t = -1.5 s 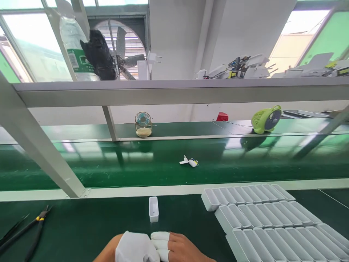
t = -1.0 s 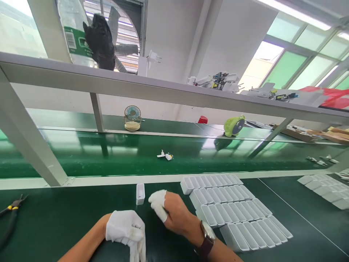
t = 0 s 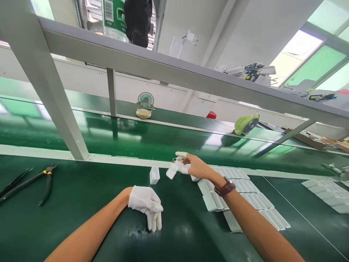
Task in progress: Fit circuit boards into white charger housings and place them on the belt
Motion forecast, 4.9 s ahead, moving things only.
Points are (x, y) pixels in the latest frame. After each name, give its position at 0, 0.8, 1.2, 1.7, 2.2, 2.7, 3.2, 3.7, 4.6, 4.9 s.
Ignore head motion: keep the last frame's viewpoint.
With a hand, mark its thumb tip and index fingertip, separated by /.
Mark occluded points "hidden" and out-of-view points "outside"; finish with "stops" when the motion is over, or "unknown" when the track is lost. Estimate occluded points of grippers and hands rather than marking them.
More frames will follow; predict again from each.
white charger housing: (154, 175) (154, 175) (154, 175) (154, 175) (154, 187) (154, 194) (156, 198) (155, 197) (160, 195) (160, 198)
circuit board with plug cap: (175, 166) (198, 220) (208, 222) (196, 225) (186, 199) (181, 205) (177, 199) (172, 198) (171, 191) (166, 184)
left hand: (161, 208)/(153, 217) (161, 181)/(152, 158) (171, 212)/(172, 183) (162, 187)/(152, 159) (159, 198)/(158, 176) (159, 201)/(158, 180) (160, 200)/(161, 182) (158, 199)/(162, 184) (160, 197)/(159, 190) (158, 193)/(159, 190)
right hand: (179, 168)/(174, 154) (176, 215)/(174, 195) (189, 225)/(184, 202) (183, 219)/(180, 200) (177, 191)/(178, 175) (173, 203)/(174, 191) (172, 204)/(171, 188) (171, 204)/(171, 188) (171, 201)/(164, 190) (166, 205)/(159, 196)

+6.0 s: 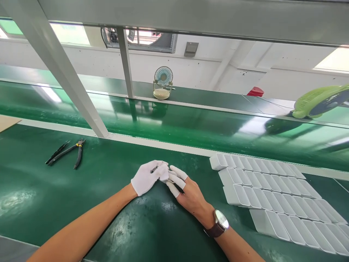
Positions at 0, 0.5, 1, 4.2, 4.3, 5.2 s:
white charger housing: (164, 175) (167, 177) (174, 176) (122, 119) stops
circuit board with plug cap: (164, 170) (167, 169) (180, 164) (117, 115) stops
left hand: (165, 166)/(167, 166) (158, 161)/(164, 157) (174, 184)/(172, 161) (179, 157)/(177, 153) (177, 156)/(176, 153) (213, 167)/(217, 161)
right hand: (170, 182)/(163, 172) (174, 180)/(166, 173) (179, 169)/(172, 165) unknown

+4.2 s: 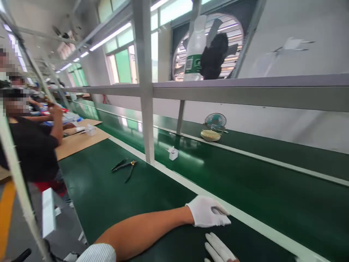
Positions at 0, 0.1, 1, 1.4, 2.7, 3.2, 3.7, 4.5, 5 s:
white charger housing: outside outside outside outside outside outside outside (236, 234) (236, 236)
left hand: (232, 226)/(229, 217) (229, 223)/(227, 217) outside outside outside outside outside outside/(258, 242) outside

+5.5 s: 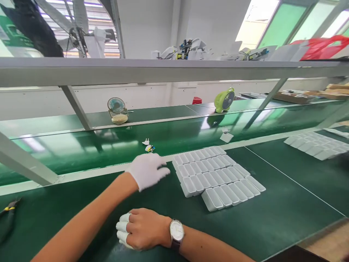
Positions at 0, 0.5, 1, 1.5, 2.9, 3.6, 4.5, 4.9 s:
white charger housing: (142, 176) (142, 176) (138, 179) (133, 182) (126, 192) (126, 197) stops
circuit board with plug cap: (149, 147) (142, 148) (158, 181) (153, 184) (134, 182) (118, 196) stops
left hand: (163, 171)/(161, 168) (145, 151)/(140, 147) (152, 186)/(152, 169) (134, 190)/(134, 169) (129, 203)/(126, 185) stops
right hand: (121, 230)/(126, 229) (124, 235)/(128, 233) (123, 236)/(124, 230) (162, 183)/(154, 183) (142, 187)/(143, 173) (139, 199)/(128, 185) stops

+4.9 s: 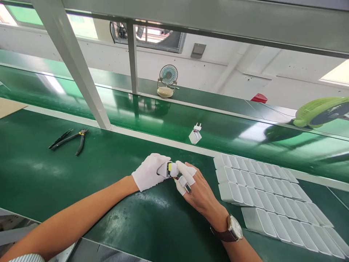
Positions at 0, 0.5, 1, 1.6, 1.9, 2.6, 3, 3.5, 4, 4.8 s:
white charger housing: (163, 170) (164, 170) (169, 176) (167, 177) (171, 171) (165, 176) (162, 173) (170, 173) (171, 171) (141, 125)
circuit board with plug cap: (172, 170) (173, 170) (174, 178) (165, 168) (175, 162) (165, 170) (163, 167) (173, 164) (178, 165) (137, 121)
left hand: (165, 173)/(170, 160) (166, 173)/(169, 160) (169, 178)/(172, 169) (167, 170)/(168, 166) (165, 172)/(164, 151) (166, 175)/(164, 149) (163, 168)/(167, 153) (172, 176)/(174, 159) (170, 173)/(168, 154) (149, 126)/(146, 126)
right hand: (180, 179)/(179, 163) (180, 180)/(178, 163) (174, 183)/(179, 163) (172, 180)/(166, 170) (179, 174)/(173, 167) (175, 177)/(167, 170) (172, 177)/(168, 168) (179, 165)/(171, 165) (176, 172)/(174, 163) (168, 186)/(163, 185)

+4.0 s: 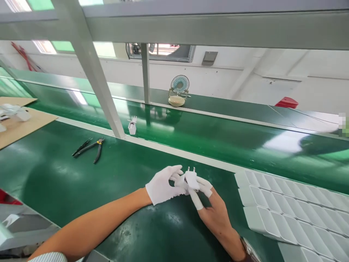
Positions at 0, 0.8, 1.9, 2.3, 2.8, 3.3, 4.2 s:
white charger housing: (184, 183) (152, 133) (148, 126) stops
circuit board with plug cap: (191, 178) (148, 129) (144, 121) stops
white charger housing: (255, 220) (255, 220) (257, 219) (200, 167) (188, 165) stops
left hand: (184, 189)/(181, 167) (161, 136)/(158, 136) (260, 240)/(258, 231) (199, 173)/(195, 175) (187, 174)/(186, 153) (189, 176)/(187, 160) (182, 156)/(176, 164)
right hand: (191, 189)/(188, 178) (181, 205)/(176, 203) (180, 212)/(181, 216) (176, 213)/(176, 210) (172, 213)/(176, 204) (169, 205)/(170, 198) (173, 203)/(167, 195)

